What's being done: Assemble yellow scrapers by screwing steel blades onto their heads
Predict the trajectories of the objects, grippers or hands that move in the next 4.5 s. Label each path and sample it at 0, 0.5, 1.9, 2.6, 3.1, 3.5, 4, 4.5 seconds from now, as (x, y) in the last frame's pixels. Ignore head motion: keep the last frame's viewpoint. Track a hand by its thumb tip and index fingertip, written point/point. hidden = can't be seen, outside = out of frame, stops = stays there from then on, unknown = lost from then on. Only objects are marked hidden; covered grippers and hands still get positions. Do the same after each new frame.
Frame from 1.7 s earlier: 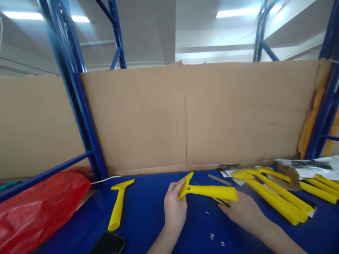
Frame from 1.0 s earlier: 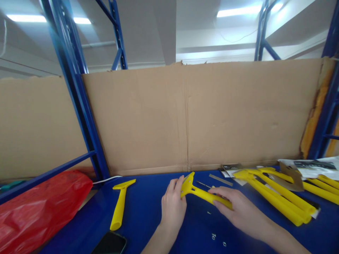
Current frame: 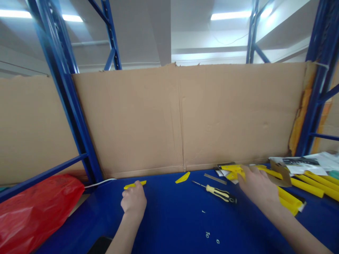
assembled yellow scraper: (239, 172) (238, 195) stops
yellow scraper handle: (132, 188) (161, 202) (173, 207) (179, 214) (183, 218) (188, 219) (193, 220) (193, 220)
steel blade: (215, 179) (215, 179) (213, 180) (207, 178) (200, 185) (197, 187) (194, 185) (189, 186)
left hand: (137, 192)/(138, 188) (166, 180)/(165, 179) (176, 179)/(181, 184) (186, 186)/(185, 188) (191, 193)/(193, 189) (196, 198)/(197, 191) (196, 190)/(199, 192) (187, 183)/(188, 190)
right hand: (241, 173)/(240, 169) (214, 186)/(207, 184) (211, 178)/(211, 176) (204, 176)/(206, 178) (199, 183)/(197, 184) (197, 186)/(199, 194) (196, 184)/(206, 196) (194, 182)/(201, 195)

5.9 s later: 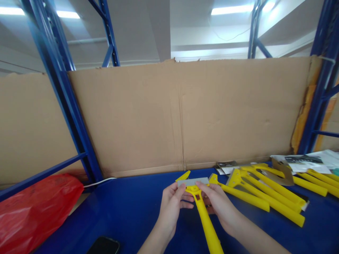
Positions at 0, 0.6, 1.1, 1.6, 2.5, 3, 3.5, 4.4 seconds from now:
yellow clamp plate: (183, 176) (183, 176) (183, 176) (183, 176) (173, 183) (166, 177) (159, 175) (159, 174)
left hand: (188, 181)/(189, 185) (187, 181)/(188, 190) (181, 176)/(184, 187) (178, 191)/(181, 180) (170, 190)/(171, 188) (164, 181)/(161, 176) (154, 179)/(149, 175) (157, 176)/(156, 172)
right hand: (195, 181)/(193, 188) (195, 184)/(192, 197) (196, 187)/(194, 199) (197, 194)/(194, 199) (194, 203)/(194, 199) (193, 200)/(195, 199) (196, 205)/(193, 196) (195, 204)/(190, 198)

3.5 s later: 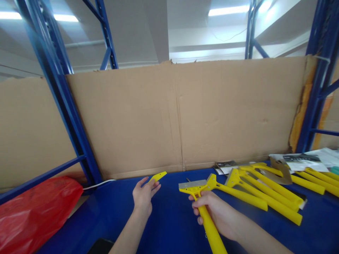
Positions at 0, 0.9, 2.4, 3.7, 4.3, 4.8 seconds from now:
steel blade: (192, 185) (191, 185) (190, 186) (187, 189) stops
yellow clamp plate: (158, 176) (157, 175) (152, 179) (191, 188) stops
left hand: (153, 180)/(148, 176) (156, 177)/(154, 173) (155, 174)/(156, 174) (186, 188)/(185, 186) (189, 194)/(190, 188) (185, 191)/(189, 187)
right hand: (195, 205)/(192, 196) (194, 204)/(189, 199) (194, 205)/(191, 199) (194, 210)/(190, 203) stops

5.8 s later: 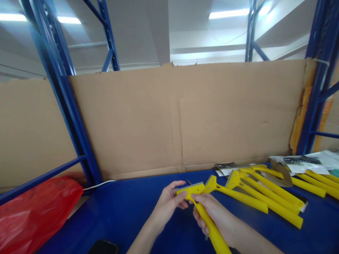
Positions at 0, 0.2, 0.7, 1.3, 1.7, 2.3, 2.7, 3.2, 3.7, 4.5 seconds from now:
yellow scraper handle: (208, 222) (214, 220) (214, 215) (216, 212) (210, 217) (208, 219) (210, 220) (225, 216) (180, 168) (180, 168)
steel blade: (189, 186) (200, 180) (210, 174) (210, 170) (195, 180) (191, 183) (193, 183) (191, 184) (190, 186) (192, 187)
yellow clamp plate: (191, 190) (200, 184) (209, 177) (209, 175) (197, 185) (193, 188) (194, 188) (194, 190) (187, 183) (189, 184)
small metal nut: hidden (207, 238) (207, 238) (206, 235) (187, 190) hidden hidden hidden hidden hidden
small screw: hidden hidden hidden (203, 213) hidden hidden hidden hidden (199, 207) (206, 211)
left hand: (190, 190)/(186, 183) (184, 183)/(186, 188) (201, 222)/(204, 220) (205, 234)/(209, 237) (186, 188)/(187, 193) (187, 189)/(183, 187) (186, 190)/(188, 190) (185, 194)/(192, 190) (184, 188)/(183, 189) (189, 190)/(186, 190)
right hand: (194, 194)/(193, 199) (199, 187)/(197, 192) (205, 180)/(205, 183) (206, 178)/(206, 182) (195, 189)/(195, 194) (193, 192)/(193, 197) (194, 192)/(194, 197) (198, 186)/(195, 197) (200, 206)/(200, 207) (208, 210)/(207, 213)

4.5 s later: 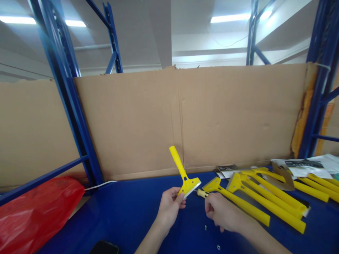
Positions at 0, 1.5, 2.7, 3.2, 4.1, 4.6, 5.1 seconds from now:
yellow scraper handle: (181, 170) (193, 171) (190, 170) (177, 170) (174, 169) (178, 169) (180, 169)
steel blade: (193, 189) hidden hidden (188, 185) (185, 185) hidden hidden
yellow clamp plate: (190, 186) (189, 194) (194, 189) (184, 184) stops
small screw: (207, 214) (191, 195) (190, 196) hidden hidden hidden hidden
left hand: (190, 192)/(186, 192) (195, 196)/(196, 198) (194, 196)/(193, 197) (184, 190)/(182, 188) (180, 189)/(180, 188) (180, 191)/(182, 190) (181, 192)/(181, 192)
right hand: (209, 213)/(208, 216) (194, 194)/(188, 190) (194, 193)/(201, 202) (209, 195)/(208, 191) (214, 196)/(206, 193) (212, 196)/(207, 188) (215, 195)/(212, 183)

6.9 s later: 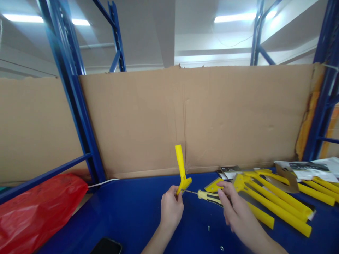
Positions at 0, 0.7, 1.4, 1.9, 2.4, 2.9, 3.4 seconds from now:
right hand: (218, 193)/(216, 184) (217, 191)/(213, 188) (217, 193)/(215, 189) (217, 189)/(216, 193) (217, 193)/(215, 193) (216, 192)/(214, 196) (219, 195)/(214, 201)

